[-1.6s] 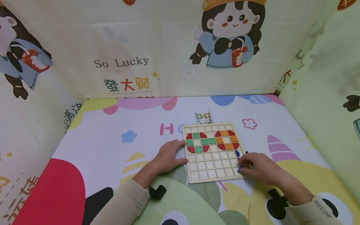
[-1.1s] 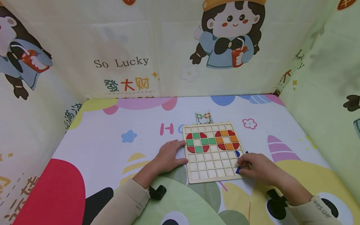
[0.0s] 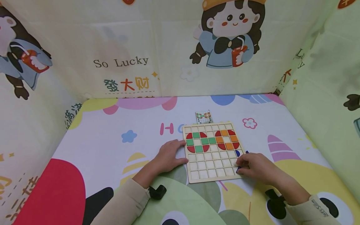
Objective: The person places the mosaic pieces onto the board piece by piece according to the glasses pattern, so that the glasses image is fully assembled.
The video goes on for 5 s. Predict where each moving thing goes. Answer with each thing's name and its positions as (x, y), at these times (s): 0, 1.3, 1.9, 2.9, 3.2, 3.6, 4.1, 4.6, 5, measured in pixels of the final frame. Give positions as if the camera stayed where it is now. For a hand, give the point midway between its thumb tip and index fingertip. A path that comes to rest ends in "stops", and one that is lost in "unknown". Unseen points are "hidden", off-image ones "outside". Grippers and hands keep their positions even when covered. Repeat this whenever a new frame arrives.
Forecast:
blue semicircle mosaic piece: (257, 175) (257, 175) (256, 172) (256, 166) (256, 165) (256, 162) (236, 157) (212, 154) (203, 153)
right hand: (238, 171) (250, 164) (256, 170) (257, 168) (257, 168) (257, 166) (237, 160) (214, 157) (203, 157)

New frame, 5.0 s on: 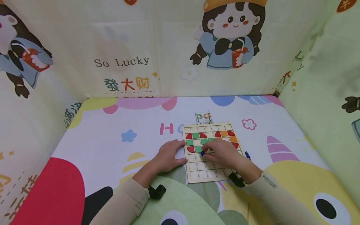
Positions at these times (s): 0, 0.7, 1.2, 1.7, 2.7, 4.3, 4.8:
blue semicircle mosaic piece: (202, 153) (196, 157) stops
right hand: (203, 157) (195, 159) (193, 160) (192, 160) (199, 158) (248, 154) (248, 154)

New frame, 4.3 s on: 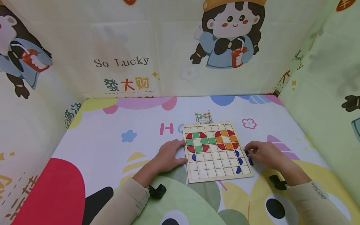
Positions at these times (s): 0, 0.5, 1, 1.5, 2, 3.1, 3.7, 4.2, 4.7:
blue semicircle mosaic piece: (247, 153) (247, 152) (247, 150) (232, 150) (213, 157) (195, 165) stops
right hand: (248, 154) (249, 154) (247, 152) (234, 154) (214, 160) (195, 167) (195, 167) (204, 164) (230, 159)

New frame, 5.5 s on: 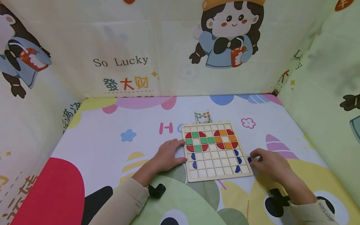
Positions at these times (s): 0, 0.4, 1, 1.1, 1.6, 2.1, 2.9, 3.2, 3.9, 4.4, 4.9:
blue semicircle mosaic piece: (249, 160) (249, 158) (248, 156) (248, 156) (243, 155) (230, 157) (206, 165) (202, 168) (201, 173) (201, 171) hidden
right hand: (252, 163) (252, 163) (250, 160) (251, 159) (245, 158) (232, 161) (207, 168) (203, 171) (202, 175) (201, 174) unknown

